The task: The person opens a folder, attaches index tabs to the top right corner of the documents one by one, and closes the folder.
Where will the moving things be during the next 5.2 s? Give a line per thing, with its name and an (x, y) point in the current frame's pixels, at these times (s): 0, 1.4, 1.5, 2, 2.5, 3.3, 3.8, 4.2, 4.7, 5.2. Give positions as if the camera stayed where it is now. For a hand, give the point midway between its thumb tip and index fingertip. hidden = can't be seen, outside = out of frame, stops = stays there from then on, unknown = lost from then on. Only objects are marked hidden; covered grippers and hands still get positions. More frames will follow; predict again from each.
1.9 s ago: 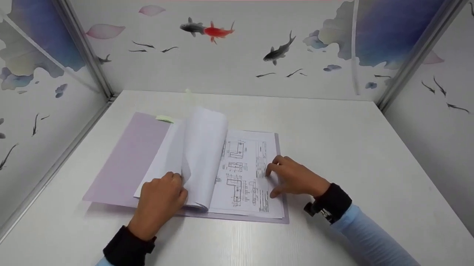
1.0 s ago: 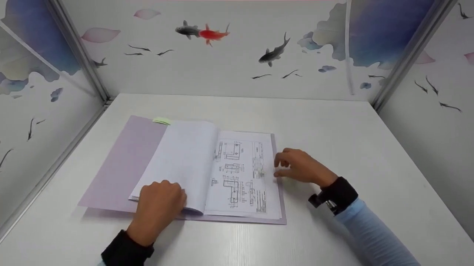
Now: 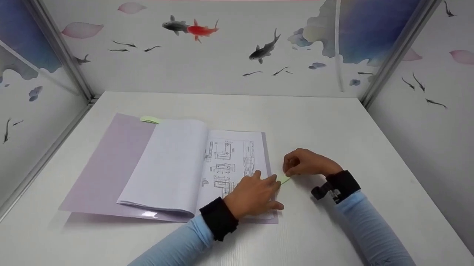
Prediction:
green index tab: (286, 179) (294, 172) (300, 169) (292, 148) (262, 134) (255, 133) (257, 134) (258, 134) (262, 133) (262, 133)
left hand: (282, 196) (281, 198) (281, 198) (272, 202) (265, 206) (265, 206) (265, 206) (265, 206) (265, 206) (260, 204)
right hand: (288, 174) (300, 169) (303, 167) (289, 152) (265, 134) (260, 133) (266, 134) (267, 135) (276, 134) (262, 179)

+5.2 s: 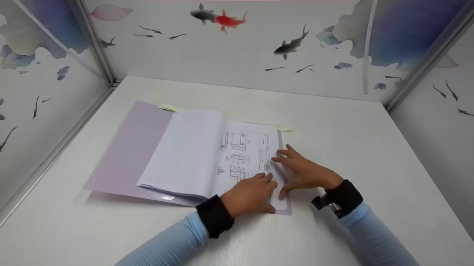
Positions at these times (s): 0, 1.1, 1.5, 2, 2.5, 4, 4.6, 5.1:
white drawing sheet: (250, 162) (247, 154) (241, 150) (195, 148) (187, 152) stops
green index tab: (284, 129) (282, 126) (263, 112) (176, 85) (169, 108) hidden hidden hidden
green index tab: hidden hidden hidden hidden hidden (301, 177) (306, 162) (309, 170)
left hand: (276, 201) (249, 186) (220, 177) (172, 186) (175, 192) (292, 192) stops
right hand: (279, 176) (279, 163) (275, 177) (275, 178) (275, 178) (303, 173) (306, 170) (313, 168)

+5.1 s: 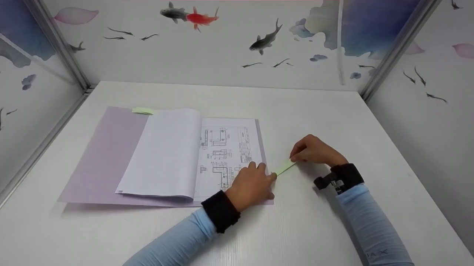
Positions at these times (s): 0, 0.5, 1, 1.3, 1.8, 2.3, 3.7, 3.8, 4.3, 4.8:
green index tab: (290, 163) (299, 152) (280, 141) (263, 127) (254, 125) (254, 124) (260, 122) stops
left hand: (275, 186) (276, 186) (265, 189) (265, 198) stops
right hand: (294, 160) (300, 149) (279, 142) (265, 131) (258, 124) stops

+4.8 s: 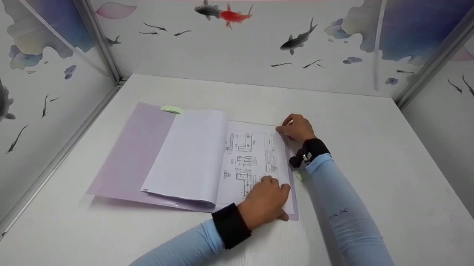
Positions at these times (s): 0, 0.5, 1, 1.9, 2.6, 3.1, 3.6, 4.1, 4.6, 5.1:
purple folder: (141, 151) (141, 151) (141, 151) hidden (171, 127) (236, 133) (258, 155) (255, 164) (254, 164) (252, 159)
white drawing sheet: (190, 156) (190, 156) (190, 156) (190, 156) (205, 148) (261, 151) hidden hidden hidden hidden
left hand: (287, 204) (285, 204) (280, 195) unknown
right hand: (285, 128) (308, 136) (312, 148) (287, 170) (289, 170) (293, 168) (311, 151) (300, 154) (268, 164) (260, 171)

